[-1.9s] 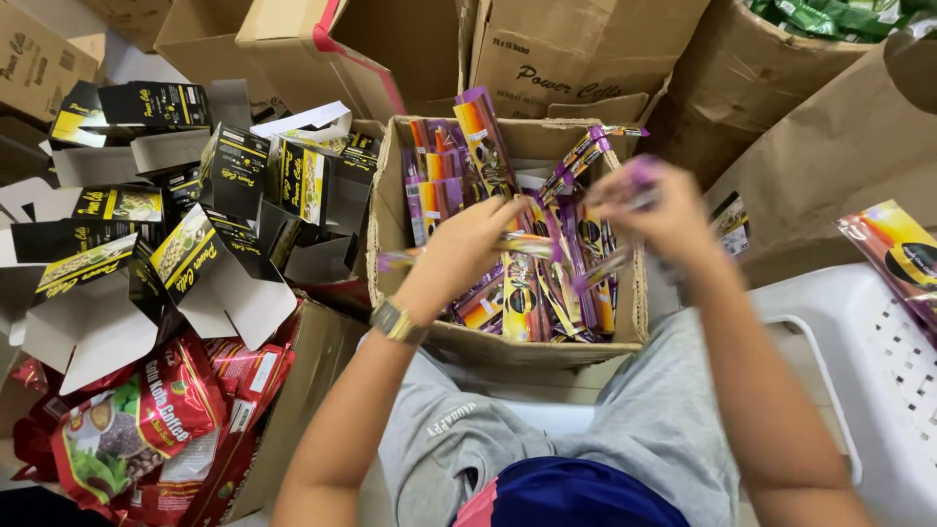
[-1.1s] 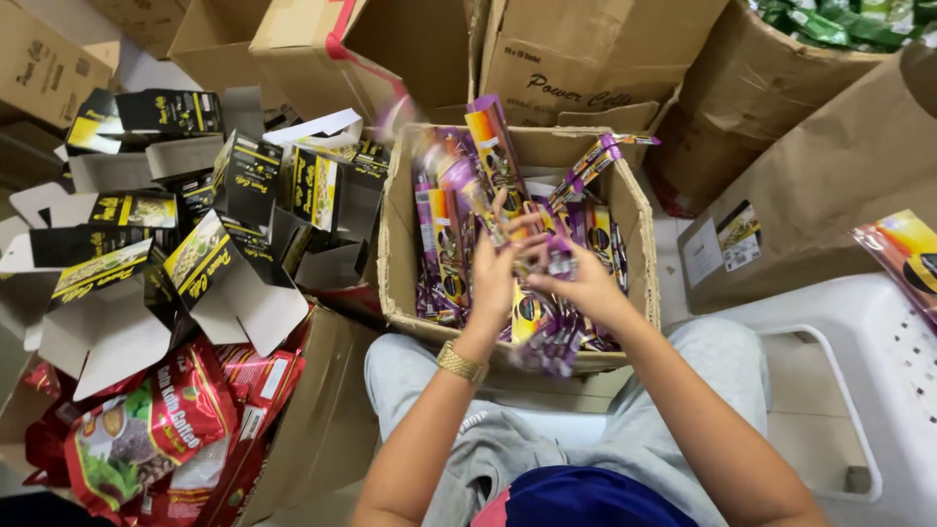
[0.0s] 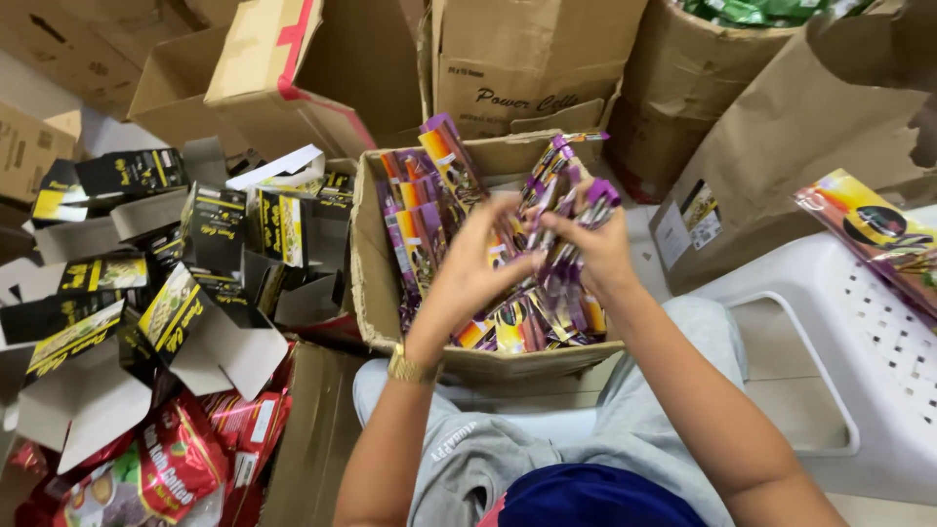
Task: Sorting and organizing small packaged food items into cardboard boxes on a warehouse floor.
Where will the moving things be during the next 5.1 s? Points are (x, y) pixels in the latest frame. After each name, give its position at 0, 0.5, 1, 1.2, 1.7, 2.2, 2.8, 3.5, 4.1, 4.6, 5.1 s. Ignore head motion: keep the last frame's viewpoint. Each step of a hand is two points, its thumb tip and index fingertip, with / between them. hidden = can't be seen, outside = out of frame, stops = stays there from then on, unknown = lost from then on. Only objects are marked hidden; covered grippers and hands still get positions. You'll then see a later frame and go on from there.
bundle of purple stick sachets: (568, 227) (696, 219) outside outside outside outside outside hidden hidden hidden hidden
long yellow and purple pouch: (886, 242) (886, 242) (886, 242) outside outside outside outside outside outside (645, 226) outside
left hand: (538, 253)/(511, 195) (701, 316)/(673, 199) outside outside outside outside outside outside outside (512, 287)/(495, 266) (461, 236)/(434, 212)
right hand: (537, 226)/(558, 202) (676, 199)/(713, 193) outside outside outside outside outside outside outside (669, 168)/(674, 155) (492, 178)/(479, 163)

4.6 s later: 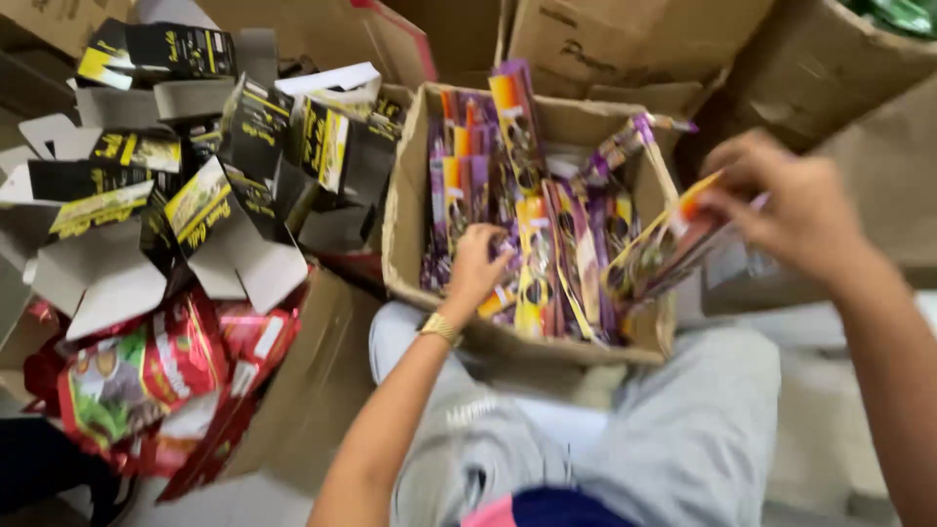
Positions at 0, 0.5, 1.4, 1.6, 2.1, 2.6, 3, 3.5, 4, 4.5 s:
long yellow and purple pouch: (676, 242) (856, 15) outside outside outside outside hidden hidden hidden hidden
long yellow and purple pouch: (518, 129) (518, 129) (609, 16) outside outside outside outside hidden hidden hidden
left hand: (514, 262)/(503, 235) (478, 195)/(459, 161) unknown
right hand: (722, 187)/(732, 175) (529, 143)/(521, 122) outside outside outside outside outside outside outside (471, 176)/(454, 160)

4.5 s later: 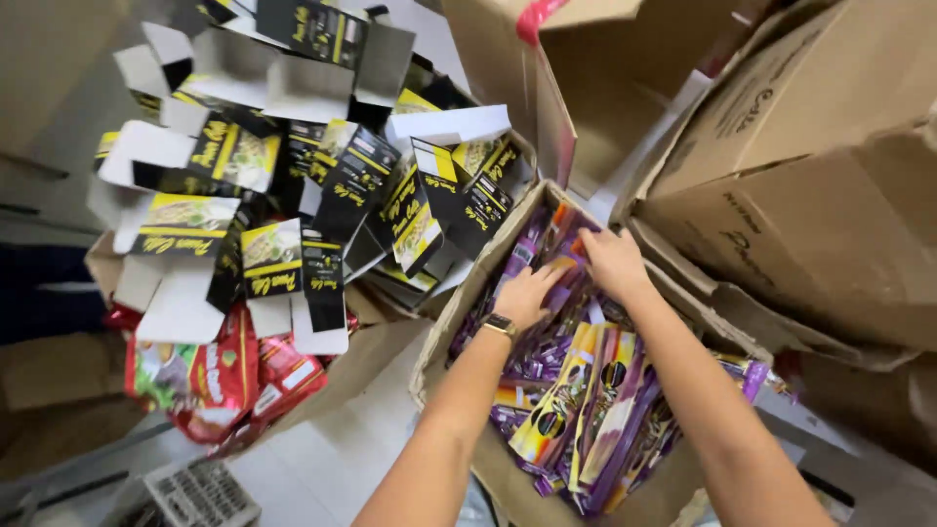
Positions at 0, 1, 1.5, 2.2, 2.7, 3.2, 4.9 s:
long yellow and purple pouch: hidden (751, 448) outside outside hidden hidden hidden
left hand: (551, 317)/(561, 270) (544, 296)/(541, 291) unknown
right hand: (586, 263)/(580, 240) (810, 483)/(805, 442) unknown

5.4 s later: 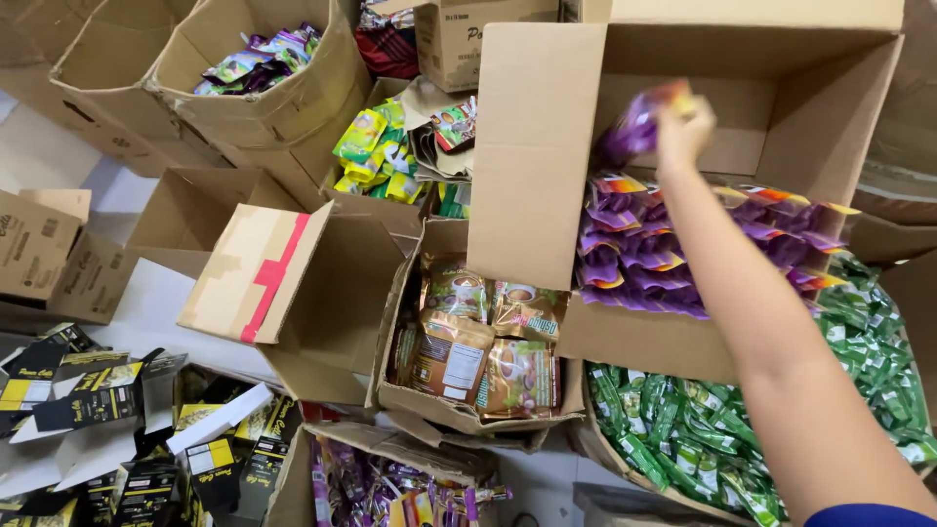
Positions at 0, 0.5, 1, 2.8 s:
long yellow and purple pouch: (637, 129) (604, 184) hidden hidden
right hand: (672, 100)/(680, 104) (596, 172)/(603, 165) (337, 491)/(335, 482) unknown

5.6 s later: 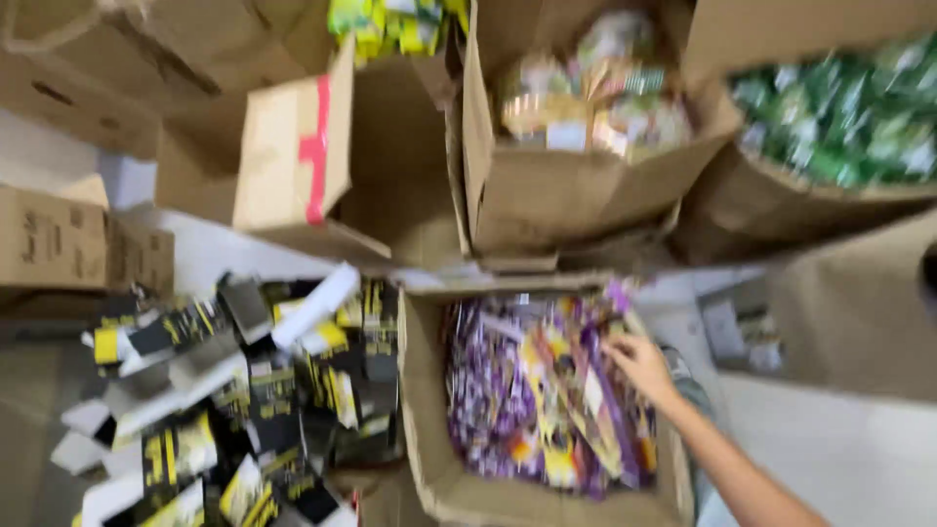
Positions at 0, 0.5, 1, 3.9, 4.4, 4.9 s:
strip of linked purple sachets: hidden hidden hidden (443, 356) (447, 326) (538, 403)
right hand: (611, 335)/(606, 332) (540, 454)/(528, 448) (535, 416)/(528, 407) (473, 442)/(510, 359) (542, 361)/(534, 356) (540, 386)/(529, 368)

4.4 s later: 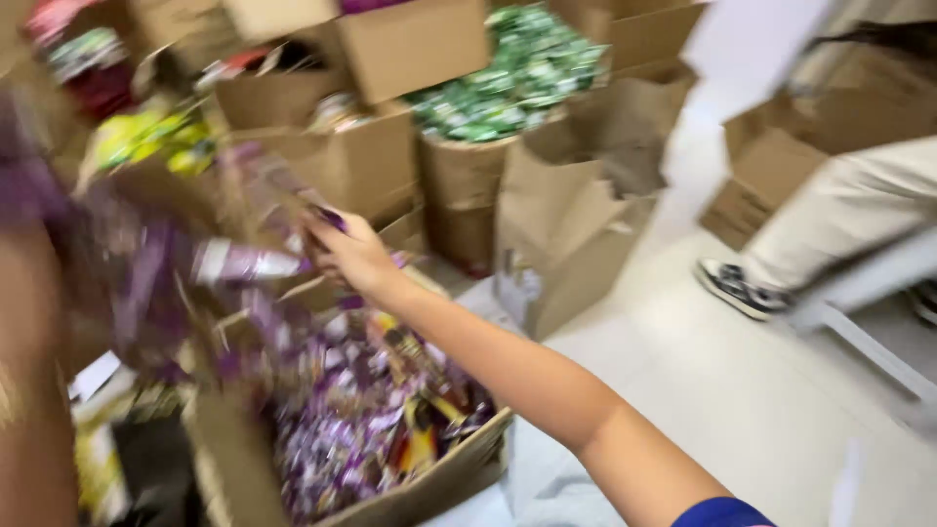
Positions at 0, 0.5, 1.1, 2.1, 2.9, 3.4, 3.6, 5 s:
strip of linked purple sachets: (242, 261) (311, 227) (406, 90) (405, 194) (432, 229) (488, 232) (505, 236) (583, 216)
left hand: (122, 256)/(111, 254) (362, 304)/(326, 243) (306, 111)/(313, 133) (145, 100)/(157, 151) (373, 202)/(383, 215) (515, 292)/(495, 279) (494, 303)/(489, 303) (476, 359)/(478, 341)
right hand: (318, 220)/(317, 233) (298, 189)/(285, 176) (468, 91)/(456, 104) (490, 230)/(481, 226) (477, 221)/(468, 219) (529, 152)/(505, 161) (551, 169)/(523, 166) (656, 150)/(628, 135)

